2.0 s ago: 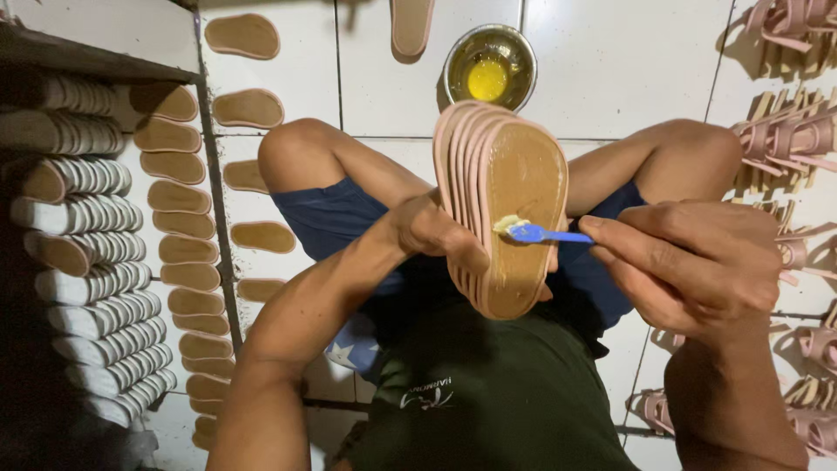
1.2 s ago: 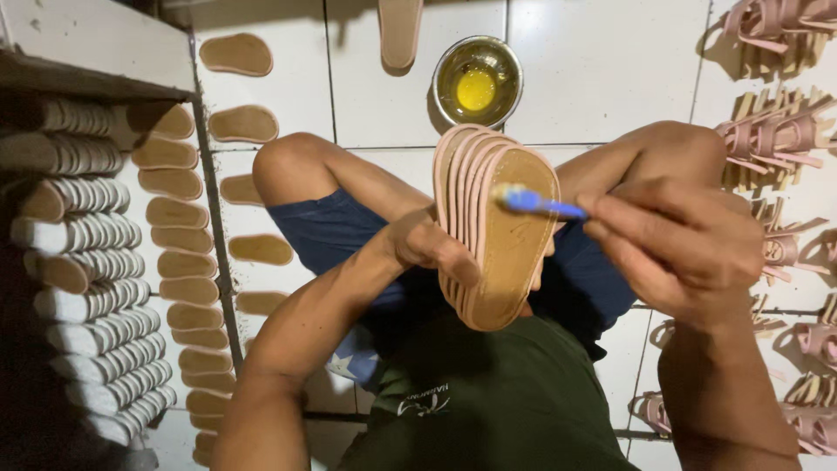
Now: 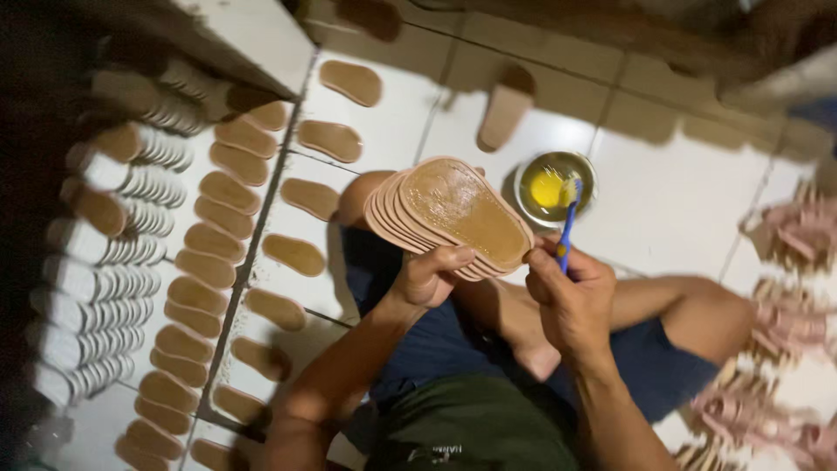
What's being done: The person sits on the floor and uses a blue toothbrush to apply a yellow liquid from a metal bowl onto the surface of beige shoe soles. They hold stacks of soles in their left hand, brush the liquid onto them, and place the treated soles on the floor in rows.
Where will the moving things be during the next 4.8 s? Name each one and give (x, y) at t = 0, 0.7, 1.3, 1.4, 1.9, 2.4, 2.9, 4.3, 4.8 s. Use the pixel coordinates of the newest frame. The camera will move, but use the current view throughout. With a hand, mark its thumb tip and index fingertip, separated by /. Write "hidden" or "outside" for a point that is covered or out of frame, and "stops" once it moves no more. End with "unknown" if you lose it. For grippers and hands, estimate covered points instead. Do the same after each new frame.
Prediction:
blue toothbrush: (569, 225) (449, 100) (432, 44) (417, 31) (405, 26) (468, 115) (573, 197) (603, 386) (648, 341)
stack of pink-edged beige soles: (445, 222) (325, 149) (341, 100) (342, 100) (345, 98) (333, 115) (452, 207) (567, 311) (530, 326)
beige sole with pink edge: (464, 215) (387, 106) (386, 59) (375, 51) (360, 54) stops
beige sole with pink edge: hidden hidden hidden hidden hidden (344, 109) (472, 206) (595, 321) (562, 326)
left hand: (462, 253)/(468, 207) (339, 147)/(346, 135) (350, 83)/(359, 84) (352, 81)/(360, 81) (358, 83)/(361, 85) (349, 113)/(359, 96) (477, 240)/(494, 187) (558, 349)/(609, 336) (598, 368)/(600, 287)
right hand: (538, 257)/(531, 242) (432, 132)/(429, 136) (421, 67)/(421, 76) (407, 54)/(409, 66) (397, 46)/(398, 55) (475, 140)/(477, 124) (586, 215)/(585, 203) (648, 391)/(653, 373) (683, 366)/(700, 347)

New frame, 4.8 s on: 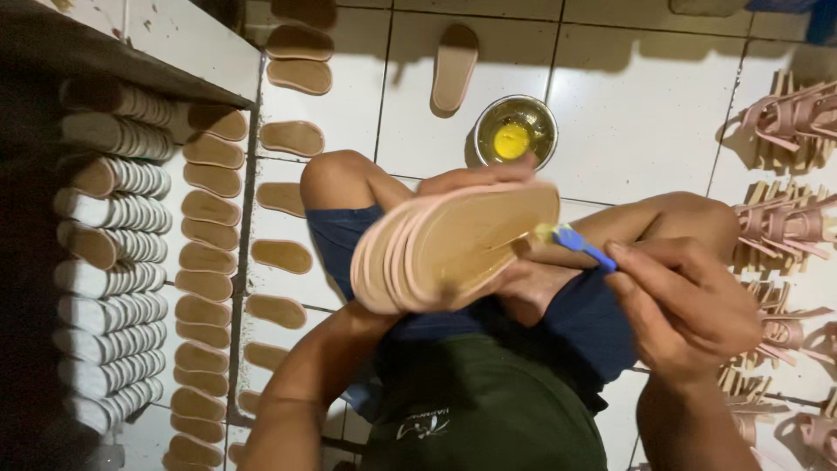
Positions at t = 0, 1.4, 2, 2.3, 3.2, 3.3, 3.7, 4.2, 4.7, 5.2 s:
blue toothbrush: (582, 246) (550, 272) (574, 265) (579, 279) (567, 310) (562, 315) (666, 266) (553, 326) (558, 257) (532, 175)
stack of pink-edged beige soles: (451, 249) (511, 257) (532, 276) (528, 276) (523, 253) (522, 248) (469, 261) (479, 273) (463, 249) (404, 172)
beige sole with pink edge: (481, 242) (535, 270) (549, 299) (542, 299) (541, 266) (539, 261) (486, 260) (508, 268) (484, 263) (429, 162)
left hand: (525, 276)/(507, 196) (528, 326)/(551, 289) (527, 344)/(579, 309) (514, 348)/(571, 316) (502, 299)/(553, 293) (505, 295)/(548, 300) (536, 283)/(514, 215) (550, 282)/(507, 212) (477, 320)/(520, 257) (423, 204)/(435, 167)
right hand: (620, 262)/(629, 239) (604, 286)/(605, 273) (618, 283)/(617, 265) (622, 287)/(616, 269) (611, 310)/(604, 290) (612, 323)/(605, 302) (686, 301)/(689, 280) (601, 333)/(596, 312) (600, 279)/(601, 253) (501, 211)/(499, 190)

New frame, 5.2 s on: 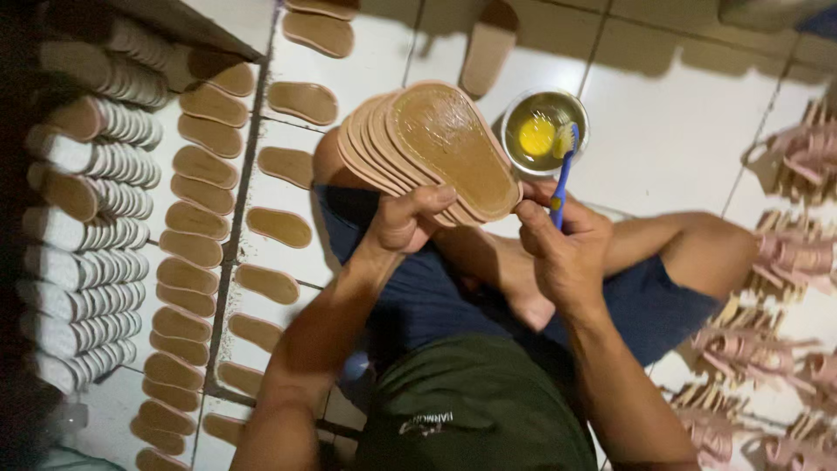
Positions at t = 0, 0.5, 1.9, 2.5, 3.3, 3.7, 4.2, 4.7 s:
blue toothbrush: (564, 177) (436, 47) (393, 60) (549, 135) (724, 193) (640, 241) (670, 249) (550, 290)
stack of pink-edged beige soles: (426, 156) (258, 158) (280, 131) (433, 153) (558, 207) (588, 240) (592, 286) (534, 256)
beige sole with pink edge: (454, 148) (371, 65) (311, 64) stops
beige sole with pink edge: hidden (259, 146) (285, 123) (449, 152) (579, 212) (610, 248) (611, 300) (568, 254)
left hand: (443, 193)/(460, 155) (277, 146)/(274, 122) (295, 126)/(298, 106) (445, 190)/(487, 135) (543, 230)/(603, 215) (571, 266)/(621, 259) (569, 331)/(619, 294) (598, 277)/(561, 211)
right hand: (525, 211)/(525, 188) (425, 85)/(422, 91) (392, 78)/(394, 69) (563, 151)/(562, 139) (761, 220)/(768, 198) (680, 260)/(691, 238) (705, 271)/(711, 256) (611, 308)/(616, 285)

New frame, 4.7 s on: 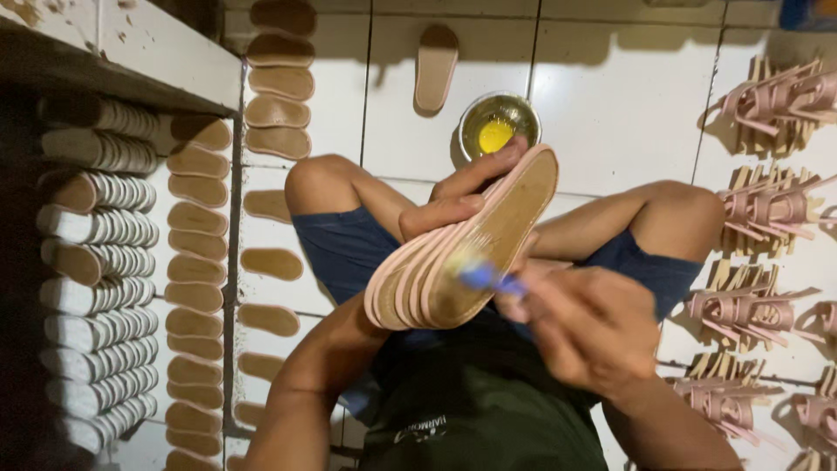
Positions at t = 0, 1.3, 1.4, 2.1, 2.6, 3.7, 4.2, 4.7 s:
blue toothbrush: (494, 280) (549, 245) (529, 260) (513, 140) (557, 216) (551, 257) (539, 278) (543, 264)
stack of pink-edged beige soles: (460, 249) (511, 252) (512, 254) (401, 208) (486, 221) (500, 263) (505, 250) (506, 256)
beige sole with pink edge: (490, 242) (523, 273) (524, 275) (416, 216) (502, 234) (512, 281) (517, 261) (520, 270)
left hand: (526, 259)/(472, 203) (507, 320)/(544, 277) (507, 323)/(545, 287) (429, 259)/(441, 193) (489, 284)/(515, 254) (492, 334)/(543, 311) (478, 297)/(530, 289) (477, 303)/(534, 284)
right hand: (554, 288)/(551, 264) (582, 266)/(572, 251) (575, 269)/(569, 256) (530, 154)/(526, 144) (600, 228)/(604, 208) (584, 263)/(580, 243) (585, 281)/(573, 259) (585, 270)/(580, 247)

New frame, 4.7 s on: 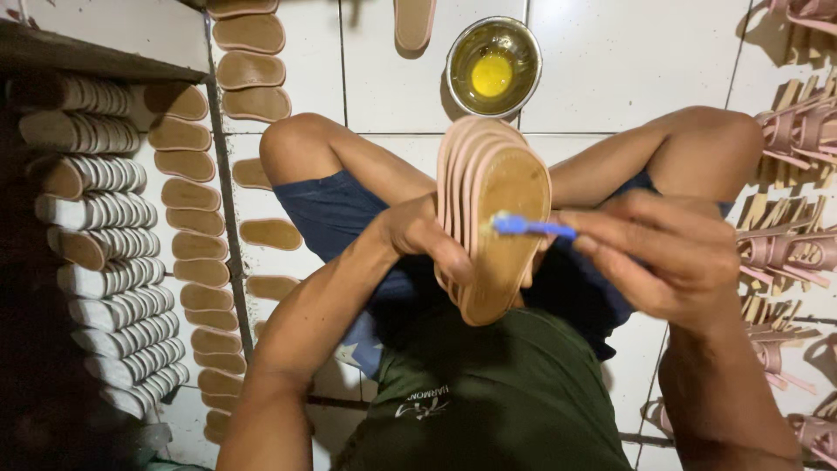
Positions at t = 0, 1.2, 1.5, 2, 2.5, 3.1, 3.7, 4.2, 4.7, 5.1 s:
blue toothbrush: (534, 226) (560, 151) (484, 212) (565, 127) (366, 71) (249, 72) (281, 102) (331, 60) (499, 51) (512, 46)
stack of pink-edged beige soles: (493, 218) (427, 216) (439, 195) (385, 153) (279, 199) (279, 175) (285, 167) (325, 150) (420, 163) (370, 142)
beige sole with pink edge: (509, 233) (457, 211) (470, 187) (400, 141) (297, 123) (237, 114) (263, 126) (247, 128) stops
left hand: (460, 274)/(526, 247) (495, 231)/(437, 154) (513, 218)/(451, 137) (410, 191)/(414, 137) (298, 188)/(300, 170) (293, 168)/(298, 164) (306, 165)/(311, 165) (323, 168)/(359, 147) (425, 201)/(462, 120) (379, 182)/(423, 106)
right hand: (582, 230)/(574, 203) (585, 190)/(590, 167) (536, 238)/(530, 215) (519, 173)/(520, 143) (369, 118)/(368, 122) (267, 92)/(274, 95) (298, 111)/(304, 110) (338, 89)/(329, 68) (524, 77)/(518, 60) (531, 61)/(529, 51)

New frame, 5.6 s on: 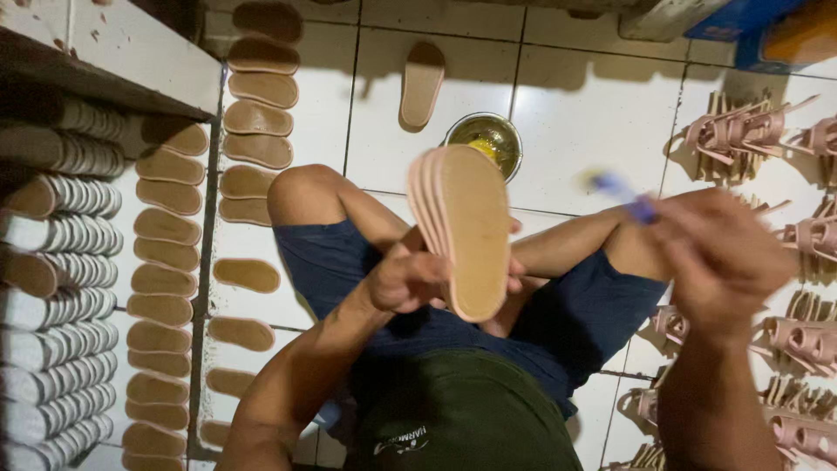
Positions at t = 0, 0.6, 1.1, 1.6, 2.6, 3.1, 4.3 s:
blue toothbrush: (624, 196) (524, 300) (560, 252) (498, 293) (508, 288) (528, 296) (531, 284)
stack of pink-edged beige soles: (462, 232) (489, 244) (462, 266) (467, 263) (497, 275) (494, 283) (497, 260)
left hand: (443, 269)/(504, 220) (462, 283)/(519, 243) (486, 327)/(508, 239) (522, 266)/(466, 223) (508, 332)/(536, 275) (492, 337)/(535, 291) (458, 297)/(512, 285)
right hand: (659, 214)/(659, 196) (566, 298)/(559, 282) (596, 267)/(607, 246) (543, 295)/(548, 275) (563, 296)/(561, 279) (567, 297)/(563, 280) (576, 294)/(568, 272)

